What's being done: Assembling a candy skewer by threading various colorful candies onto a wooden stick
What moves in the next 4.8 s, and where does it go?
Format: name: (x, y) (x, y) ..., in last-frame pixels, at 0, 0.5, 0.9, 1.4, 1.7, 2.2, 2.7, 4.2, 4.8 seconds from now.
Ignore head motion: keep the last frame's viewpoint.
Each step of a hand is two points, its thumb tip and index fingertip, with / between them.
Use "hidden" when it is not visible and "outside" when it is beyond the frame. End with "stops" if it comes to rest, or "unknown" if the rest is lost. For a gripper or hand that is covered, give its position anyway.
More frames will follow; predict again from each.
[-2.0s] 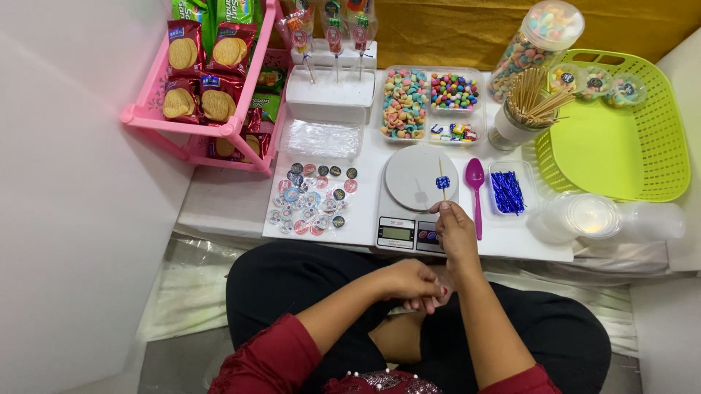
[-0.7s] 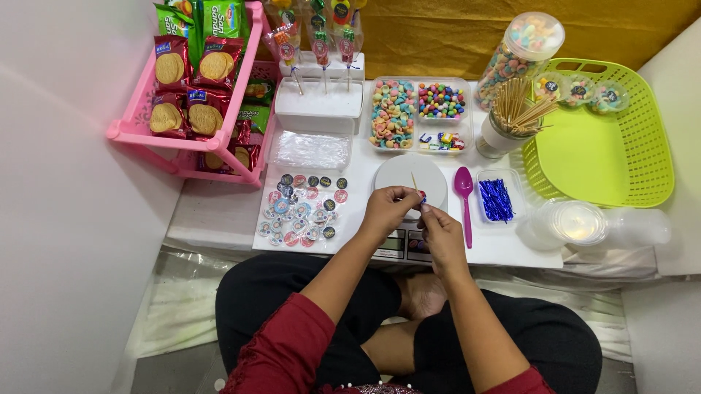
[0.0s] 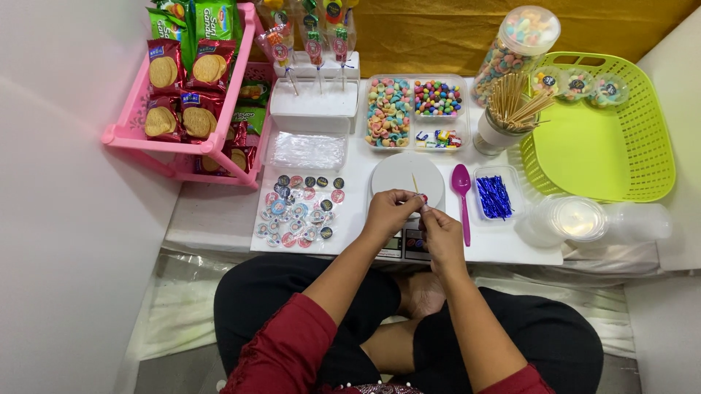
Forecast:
wooden skewer: (418, 190) (439, 190) (440, 188) (445, 188) (445, 188) (432, 193) (414, 209) stops
blue wrapped candy: (425, 205) (439, 191) (440, 190) (445, 190) (445, 190) (433, 195) (414, 209) stops
green wrapped candy: hidden hidden hidden hidden hidden (407, 164) (400, 189) (406, 198) (411, 198)
left hand: (421, 199)/(422, 200) (417, 156)/(419, 149) (430, 139)/(433, 140) (424, 145)/(424, 138) (431, 136)/(436, 121) (406, 162)/(410, 159) (392, 189)/(400, 183) (410, 201)/(395, 184) (414, 190)/(414, 188)
right hand: (424, 209)/(413, 211) (441, 198)/(429, 199) (444, 196)/(433, 202) (447, 195)/(436, 198) (448, 195)/(437, 195) (435, 201)/(424, 201) (419, 215)/(412, 216) (414, 215)/(409, 214) (413, 210)/(406, 210)

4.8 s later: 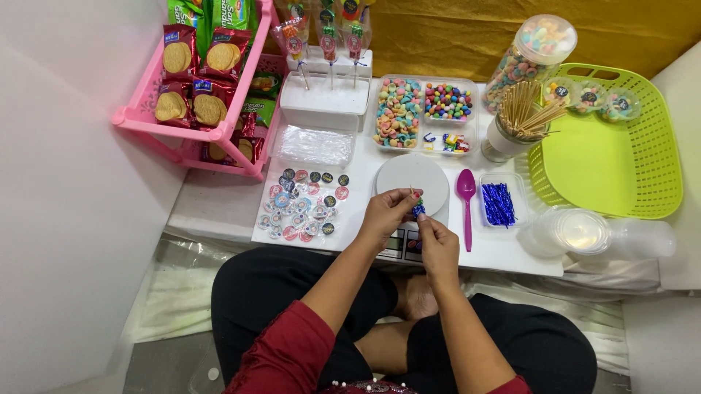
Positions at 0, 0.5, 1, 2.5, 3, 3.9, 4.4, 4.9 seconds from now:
wooden skewer: (418, 211) (418, 209) (416, 196) (474, 196) (475, 195) (472, 196) (468, 195) (450, 195)
blue wrapped candy: (418, 210) (417, 207) (415, 192) (474, 187) hidden hidden hidden (450, 193)
green wrapped candy: (417, 201) (416, 200) (412, 185) (474, 178) (478, 176) (474, 176) (469, 177) (451, 183)
red wrapped candy: hidden hidden hidden hidden hidden hidden (462, 138) (425, 169)
left hand: (421, 194)/(420, 192) (420, 192)/(419, 192) (416, 176)/(415, 177) (451, 143)/(460, 143) (450, 140)/(449, 141) (447, 152)/(448, 147) (463, 138)/(462, 133) (427, 167)/(427, 165)
right hand: (419, 213)/(411, 214) (420, 209)/(410, 212) (417, 197)/(409, 197) (476, 182)/(474, 181) (479, 181)/(476, 181) (477, 181)/(474, 180) (472, 181)/(470, 181) (454, 188)/(451, 187)

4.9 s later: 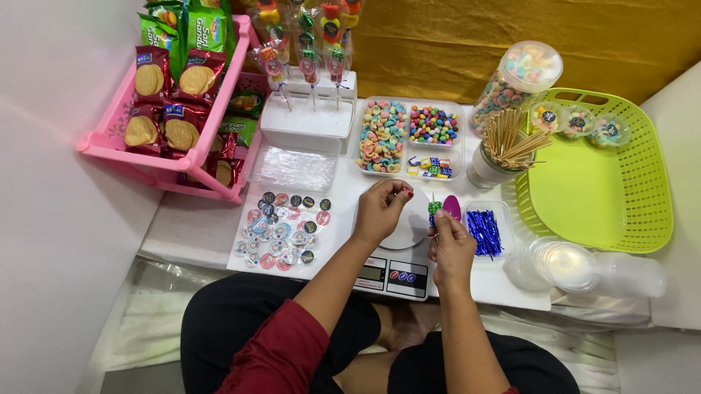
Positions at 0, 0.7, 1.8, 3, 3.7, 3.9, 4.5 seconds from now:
wooden skewer: (434, 220) (385, 239) (388, 241) (386, 241) (388, 242) stops
blue wrapped candy: (434, 218) (385, 239) (388, 241) stops
green wrapped candy: (435, 208) (383, 230) (386, 231) (382, 225) (384, 228) stops
red wrapped candy: (407, 194) (373, 204) (381, 214) (379, 212) (381, 214) stops
left hand: (410, 192)/(410, 190) (368, 208)/(369, 193) (383, 215)/(383, 207) (382, 215)/(379, 208) (384, 218)/(380, 212) (386, 218)/(382, 213) (387, 214)/(386, 213)
right hand: (438, 213)/(435, 211) (386, 234)/(386, 231) (389, 238)/(392, 232) (386, 242)/(387, 232) (389, 243)/(382, 261) (392, 243)/(384, 248) (393, 242)/(385, 249)

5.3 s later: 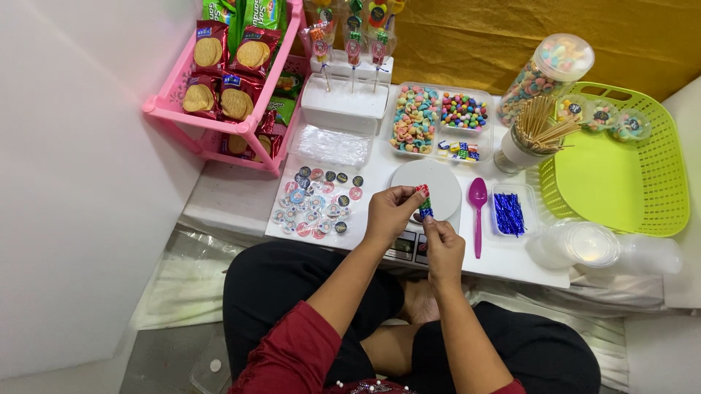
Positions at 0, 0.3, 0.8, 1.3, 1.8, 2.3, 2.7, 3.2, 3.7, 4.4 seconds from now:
left hand: (426, 193)/(424, 193) (427, 194)/(424, 194) (426, 194)/(425, 194) (428, 195)/(425, 194) (425, 188)/(423, 190) (427, 190)/(422, 196) (419, 188)/(410, 186) (409, 195)/(411, 190) (408, 202)/(412, 185) (410, 206)/(413, 194)
right hand: (424, 218)/(415, 232) (426, 216)/(416, 233) (428, 216)/(420, 239) (429, 217)/(421, 229) (427, 218)/(420, 225) (425, 218)/(418, 227) (423, 216)/(425, 212) (435, 208)/(435, 204) (451, 215)/(450, 204) (453, 217)/(451, 214)

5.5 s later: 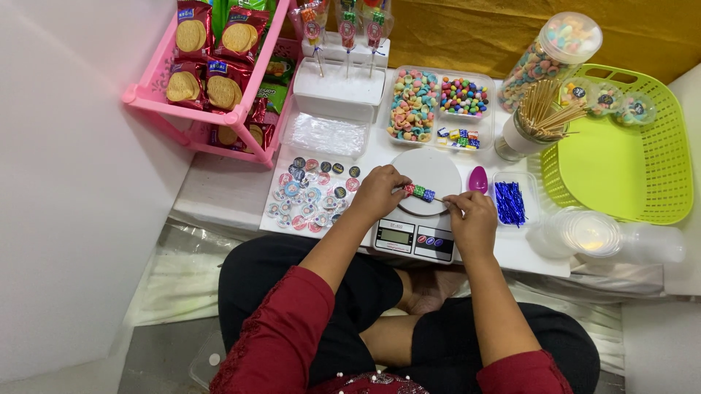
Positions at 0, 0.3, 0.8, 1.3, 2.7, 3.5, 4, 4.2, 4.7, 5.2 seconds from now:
wooden skewer: (434, 198) (431, 198) (420, 195) (419, 196) (429, 202) stops
clear plastic bag: hidden hidden hidden hidden hidden (337, 127) (336, 130) (392, 175) (405, 202) (403, 217)
left hand: (404, 192)/(408, 181) (401, 195)/(407, 170) (404, 193)/(410, 182) (404, 198)/(411, 173) (342, 131)/(347, 121) (329, 111)/(331, 112) (316, 119)/(319, 113) (367, 175)/(368, 167) (400, 207)/(399, 209) (393, 211)/(388, 216)
right hand: (447, 204)/(445, 200) (451, 202)/(447, 194) (422, 196)/(422, 186) (423, 198)/(423, 187) (477, 207)/(476, 197) (473, 204)/(469, 197) (452, 198)/(451, 187) (396, 210)/(412, 184) (402, 212)/(403, 209) (409, 219)/(412, 218)

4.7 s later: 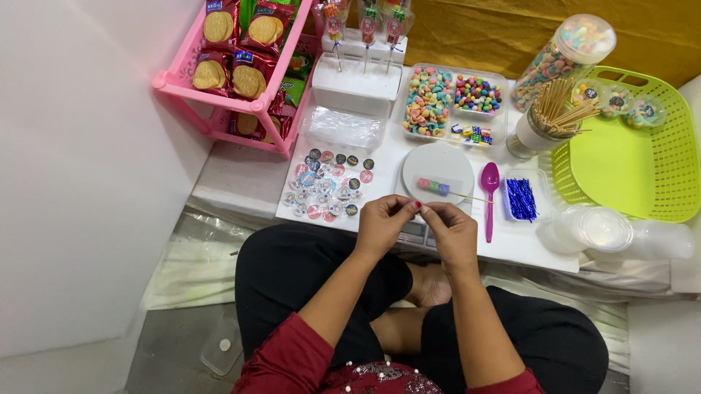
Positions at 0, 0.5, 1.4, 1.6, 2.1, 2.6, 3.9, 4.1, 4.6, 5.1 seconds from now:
clear plastic bag: (424, 197) (422, 211) (422, 213) (418, 224) (420, 222) (375, 188) (378, 179) (380, 178) (398, 184) (410, 188)
left hand: (419, 201)/(418, 203) (413, 205)/(408, 209) (409, 209)/(402, 211) (411, 215)/(404, 216) (389, 189)/(411, 229) (388, 200)/(380, 194) (392, 183)/(377, 181) (391, 180)/(377, 180) (403, 185)/(389, 184) (408, 202)/(397, 214)
right hand: (421, 206)/(422, 204) (428, 213)/(431, 212) (429, 222)/(443, 194) (418, 221)/(423, 217) (432, 221)/(435, 215) (476, 200)/(475, 190) (475, 204)/(473, 201) (478, 204)/(476, 201) (472, 205)/(469, 202) (471, 208)/(468, 206)

